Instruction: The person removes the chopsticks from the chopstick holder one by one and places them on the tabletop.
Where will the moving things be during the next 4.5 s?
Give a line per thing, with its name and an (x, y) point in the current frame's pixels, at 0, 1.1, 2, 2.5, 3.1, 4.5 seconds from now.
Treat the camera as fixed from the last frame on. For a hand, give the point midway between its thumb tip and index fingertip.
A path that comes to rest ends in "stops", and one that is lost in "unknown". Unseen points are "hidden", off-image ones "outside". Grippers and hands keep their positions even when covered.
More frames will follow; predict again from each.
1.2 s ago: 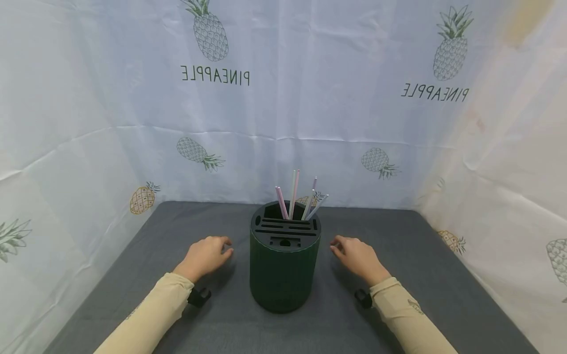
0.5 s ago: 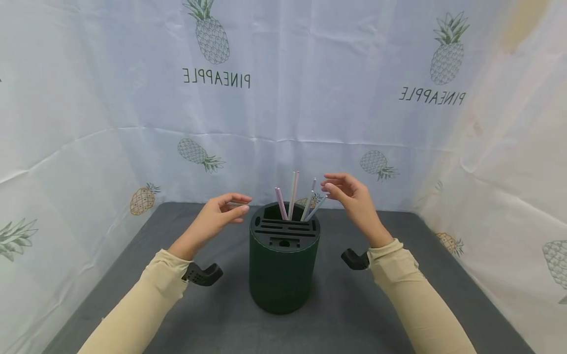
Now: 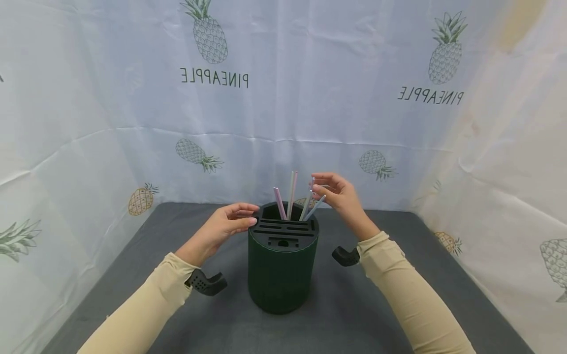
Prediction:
light blue straw-like chopstick: (308, 200) (325, 172) (341, 244) (330, 273) (327, 285) (328, 285)
right hand: (313, 183) (341, 141) (344, 200) (328, 232) (321, 250) (318, 194)

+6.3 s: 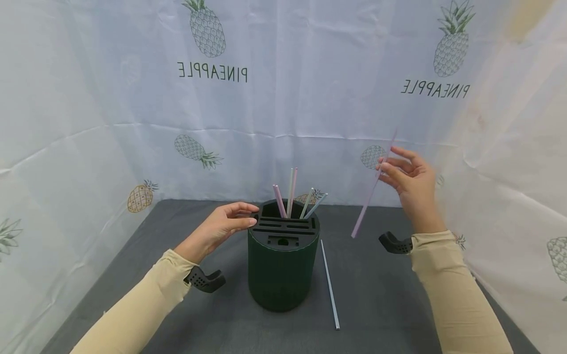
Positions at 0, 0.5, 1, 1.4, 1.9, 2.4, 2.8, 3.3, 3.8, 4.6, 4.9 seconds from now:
purple straw-like chopstick: (375, 184) (352, 252) (343, 272) (342, 279) stops
light blue straw-like chopstick: (315, 207) (315, 207) (315, 207) (315, 207) (315, 207) (315, 207) (315, 207) (315, 207) (315, 206) (360, 145) (376, 166)
right hand: (390, 156) (353, 222) (340, 244) (334, 255) (334, 257) (336, 247) (341, 199) (313, 206) (311, 213) (376, 129) (397, 138)

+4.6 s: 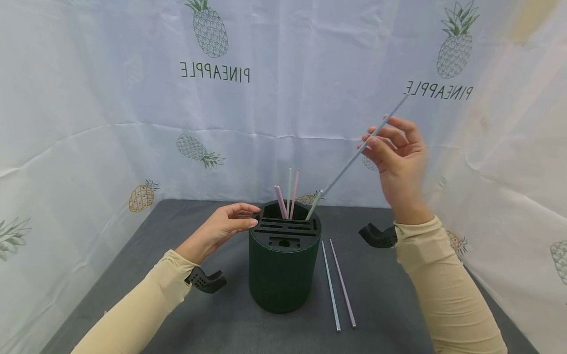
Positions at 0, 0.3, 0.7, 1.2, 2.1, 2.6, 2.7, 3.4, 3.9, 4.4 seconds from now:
light blue straw-like chopstick: (363, 147) (380, 168) (363, 230) (356, 271) (352, 282) stops
pale green straw-like chopstick: (314, 206) (314, 206) (314, 206) (314, 206) (314, 206) (314, 206) (314, 206) (314, 206) (314, 206) (334, 184)
right hand: (379, 131) (401, 140) (370, 202) (353, 242) (343, 258) (344, 250) (345, 236) (313, 204) (310, 213) (355, 159)

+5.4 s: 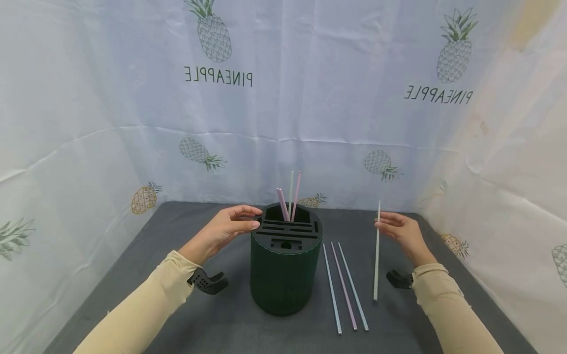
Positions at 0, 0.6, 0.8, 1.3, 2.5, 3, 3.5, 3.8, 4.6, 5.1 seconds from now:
pale green straw-like chopstick: (377, 251) (368, 285) (366, 287) stops
pink straw-like chopstick: (296, 198) (296, 198) (296, 198) (296, 198) (296, 198) (296, 198) (302, 194) (335, 164) (383, 222) (384, 271)
right hand: (378, 220) (360, 257) (357, 260) (355, 261) (303, 185) (294, 196) (310, 173) (350, 139) (394, 191) (381, 238)

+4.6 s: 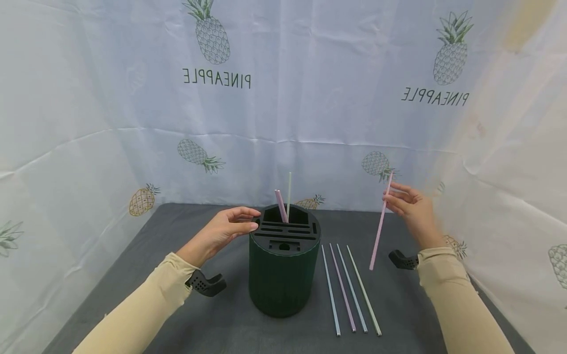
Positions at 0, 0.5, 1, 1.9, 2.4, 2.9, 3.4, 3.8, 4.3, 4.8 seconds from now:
pink straw-like chopstick: (381, 222) (383, 272) (374, 287) stops
pink straw-like chopstick: (283, 206) (283, 206) (283, 206) (283, 206) (283, 206) (283, 206) (283, 206) (283, 206) (303, 187) (370, 154)
right hand: (391, 191) (379, 239) (363, 258) (361, 262) (361, 229) (313, 185) (280, 208) (283, 213) (304, 172) (394, 122)

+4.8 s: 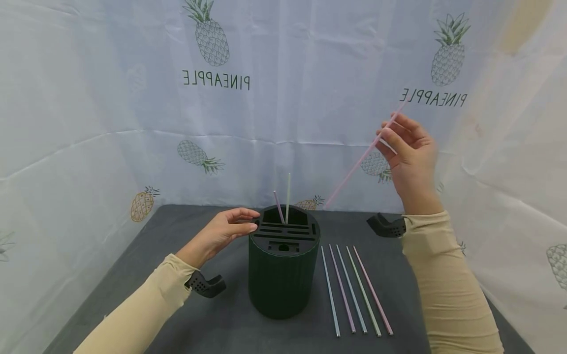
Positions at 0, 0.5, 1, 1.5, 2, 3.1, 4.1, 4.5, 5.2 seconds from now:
pink straw-like chopstick: (366, 153) (385, 208) (386, 266) (383, 287) stops
purple straw-like chopstick: (279, 207) (279, 207) (279, 207) (279, 207) (279, 207) (279, 207) (279, 207) (292, 191) (381, 161)
right hand: (390, 122) (395, 177) (382, 233) (373, 257) (368, 262) (327, 184) (278, 218) (291, 187) (396, 140)

